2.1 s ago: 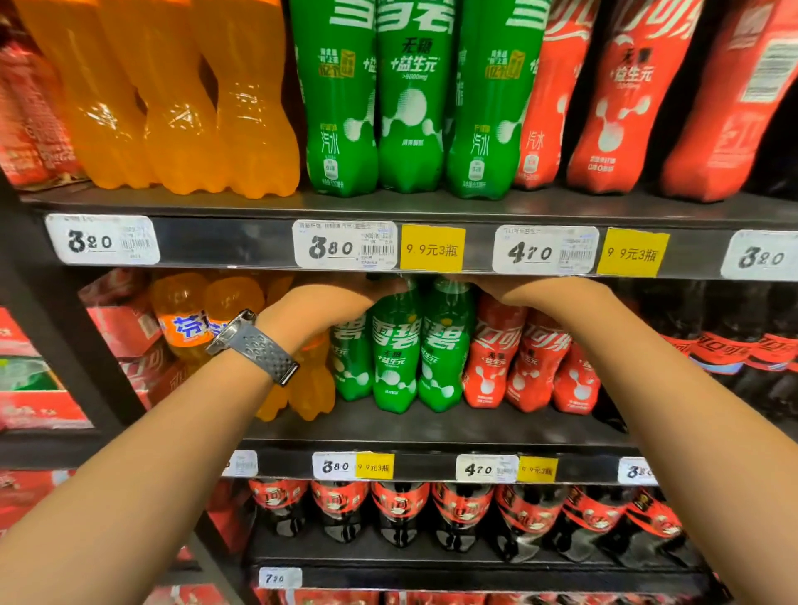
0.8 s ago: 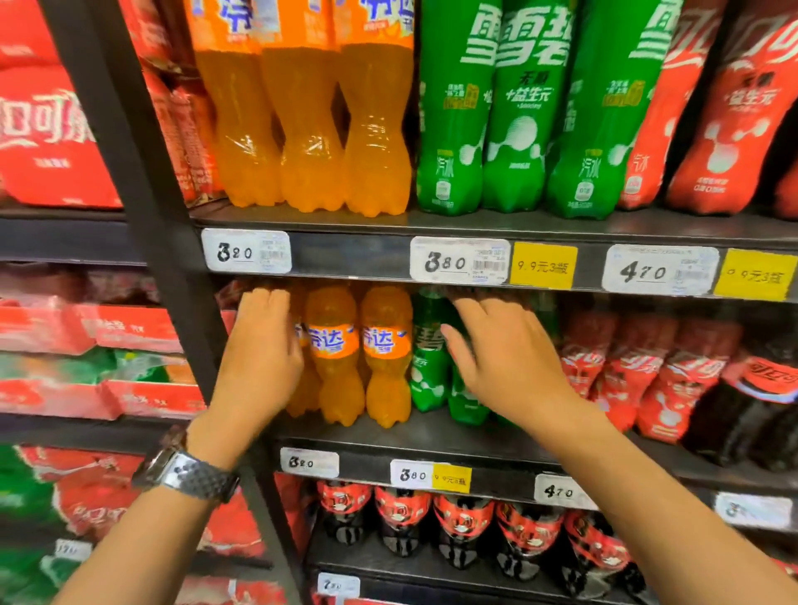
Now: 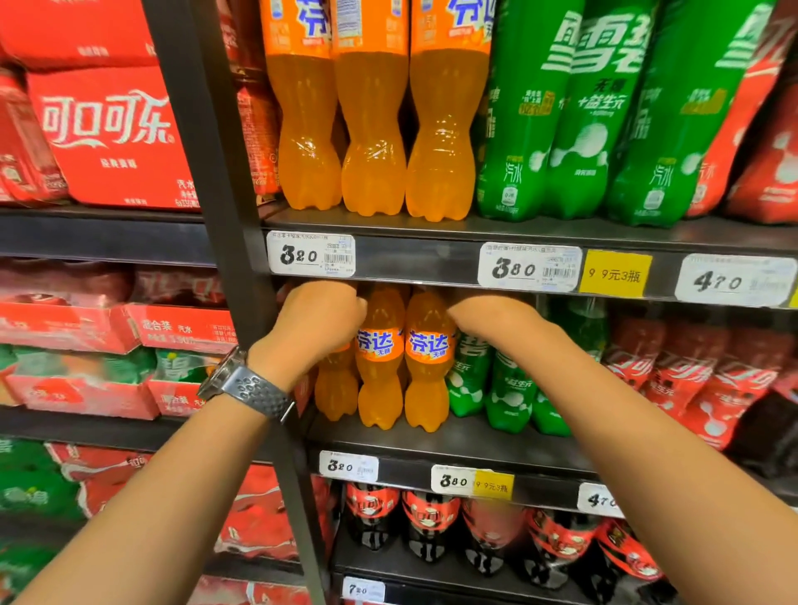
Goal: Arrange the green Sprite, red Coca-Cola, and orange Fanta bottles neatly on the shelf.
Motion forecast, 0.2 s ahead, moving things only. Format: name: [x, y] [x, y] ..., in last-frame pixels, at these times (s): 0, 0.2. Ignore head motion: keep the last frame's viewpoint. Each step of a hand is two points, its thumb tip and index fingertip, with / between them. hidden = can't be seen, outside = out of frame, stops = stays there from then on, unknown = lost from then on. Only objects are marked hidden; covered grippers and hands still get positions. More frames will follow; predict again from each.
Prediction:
left hand: [339, 313]/[336, 319] [349, 300]/[339, 321]
right hand: [441, 250]/[427, 264] [451, 310]/[450, 331]

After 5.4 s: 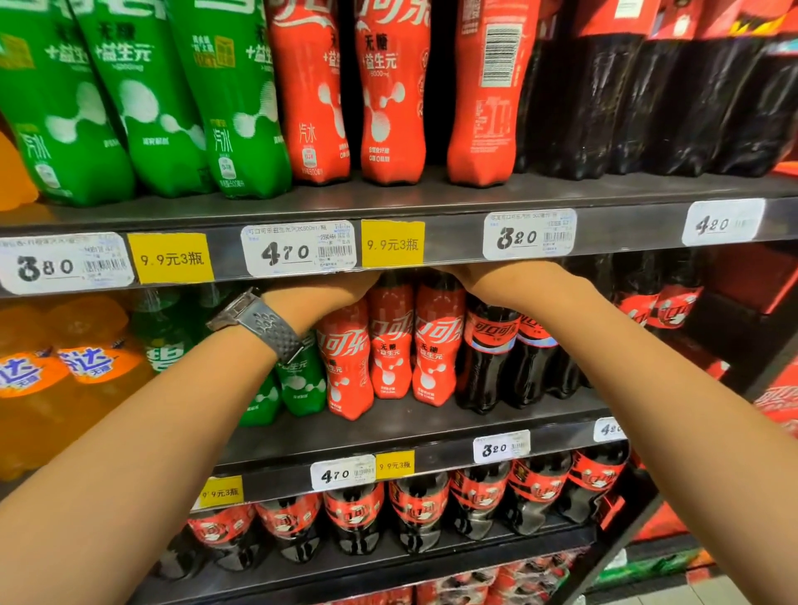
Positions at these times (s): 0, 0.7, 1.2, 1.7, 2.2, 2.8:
dark cola bottle with yellow cap: [487, 343] [487, 343] [487, 343] [476, 343] [485, 342] [509, 338]
dark cola bottle with yellow cap: [673, 308] [673, 308] [673, 308] [659, 318] [665, 320] [694, 313]

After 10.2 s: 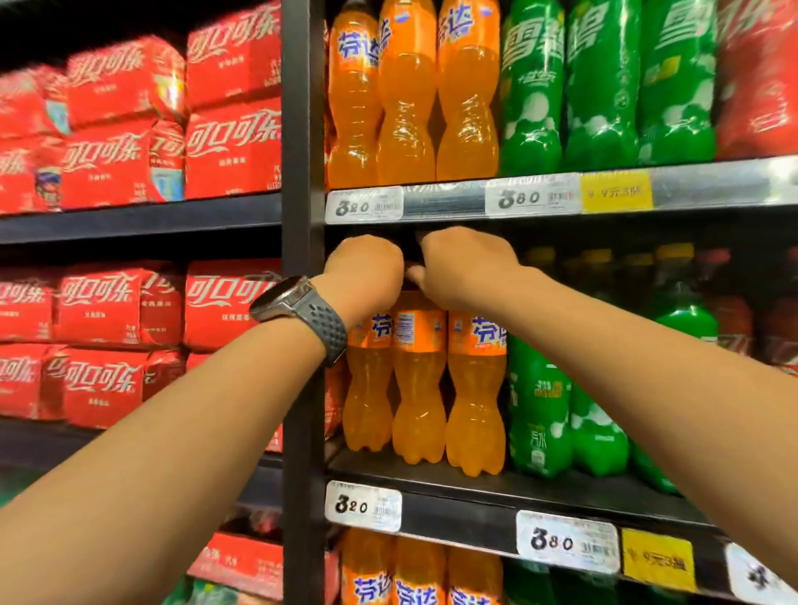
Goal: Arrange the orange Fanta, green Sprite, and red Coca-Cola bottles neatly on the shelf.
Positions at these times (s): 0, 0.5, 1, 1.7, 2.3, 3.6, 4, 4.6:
orange Fanta bottle: [420, 368] [420, 369] [423, 369] [419, 368] [439, 350] stops
green Sprite bottle: [598, 399] [598, 399] [598, 399] [598, 399] [598, 399] [604, 379] [607, 380] [605, 390]
green Sprite bottle: [680, 349] [680, 349] [680, 349] [680, 349] [680, 349] [680, 349] [680, 349] [660, 388]
red Coca-Cola bottle: [748, 403] [748, 403] [748, 403] [748, 403] [748, 403] [748, 403] [748, 403] [750, 383]
left hand: [383, 270]/[384, 277] [376, 262]/[383, 264] [375, 267]/[381, 271] [357, 261]/[370, 260] [444, 274]/[434, 247] [549, 254]/[547, 242] [551, 259]/[551, 230] [692, 261]/[665, 244]
right hand: [403, 263]/[423, 256] [414, 253]/[439, 262] [410, 259]/[413, 248] [408, 254]/[439, 263] [475, 253]/[465, 243] [582, 255]/[585, 246] [596, 251]/[596, 239] [691, 267]/[701, 247]

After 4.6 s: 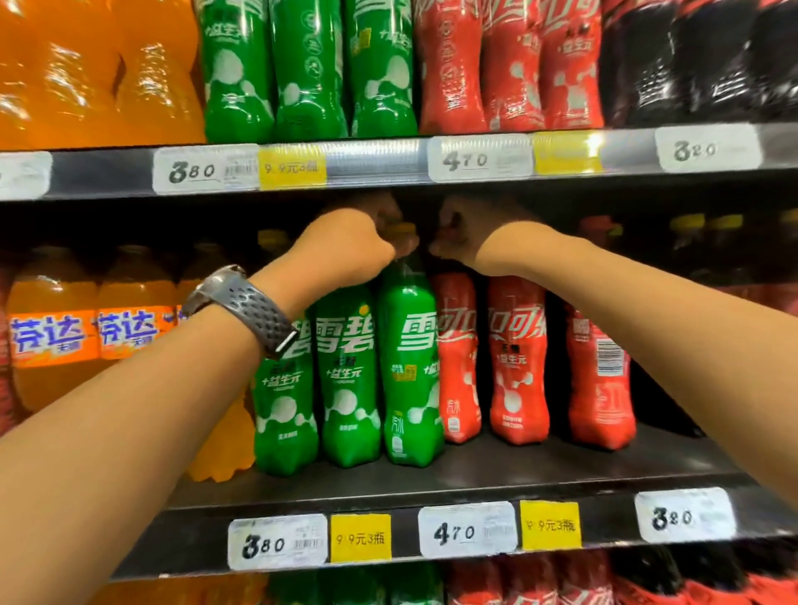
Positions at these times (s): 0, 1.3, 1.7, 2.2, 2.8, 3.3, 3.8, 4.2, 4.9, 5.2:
red Coca-Cola bottle: [456, 353] [463, 358] [463, 358] [463, 359] [473, 360] [482, 380] stops
dark cola bottle with yellow cap: hidden hidden hidden hidden hidden [636, 343] [636, 343] [636, 343] [647, 339] [657, 342]
left hand: [416, 240]/[401, 224] [403, 238]/[387, 241] [416, 240]/[401, 211] [471, 234]/[458, 230] [477, 234]/[472, 220] [536, 226]/[536, 216] [531, 225]/[540, 215] [577, 200]/[578, 186] [631, 233]/[605, 224] [635, 227]/[624, 232]
right hand: [429, 246]/[441, 227] [463, 210]/[486, 232] [490, 237]/[512, 240] [504, 232]/[520, 246] [526, 217]/[521, 220] [571, 238]/[563, 226] [571, 229]/[560, 229] [600, 209]/[581, 201] [684, 233]/[677, 235] [681, 228]/[663, 214]

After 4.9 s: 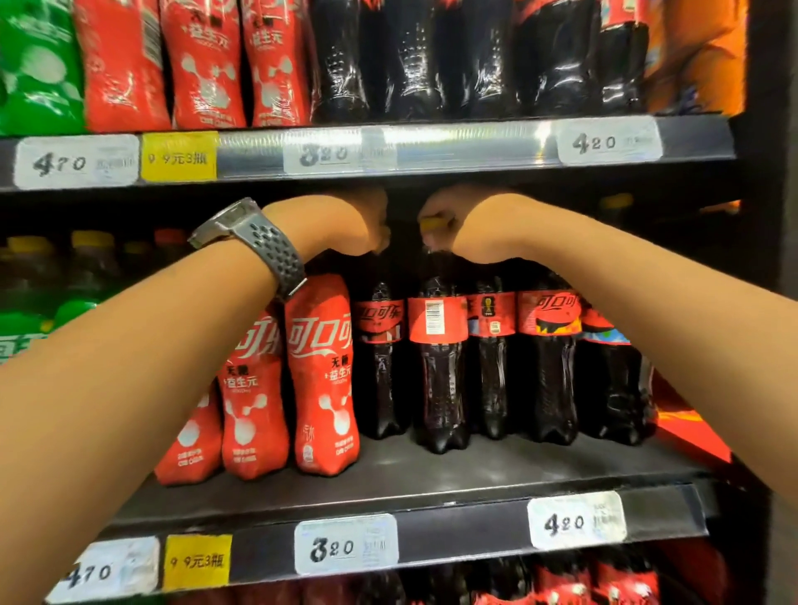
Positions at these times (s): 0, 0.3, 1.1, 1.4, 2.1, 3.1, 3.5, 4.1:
left hand: [387, 239]/[371, 229] [385, 233]/[382, 239] [385, 233]/[382, 232] [436, 210]/[434, 180] [479, 229]/[478, 230] [493, 231]/[476, 231] [504, 223]/[474, 234] [500, 229]/[484, 228]
right hand: [424, 240]/[428, 241] [419, 234]/[420, 219] [414, 238]/[424, 229] [512, 215]/[491, 207] [555, 226]/[544, 233] [556, 229]/[535, 217] [552, 229]/[530, 219] [594, 220]/[590, 204]

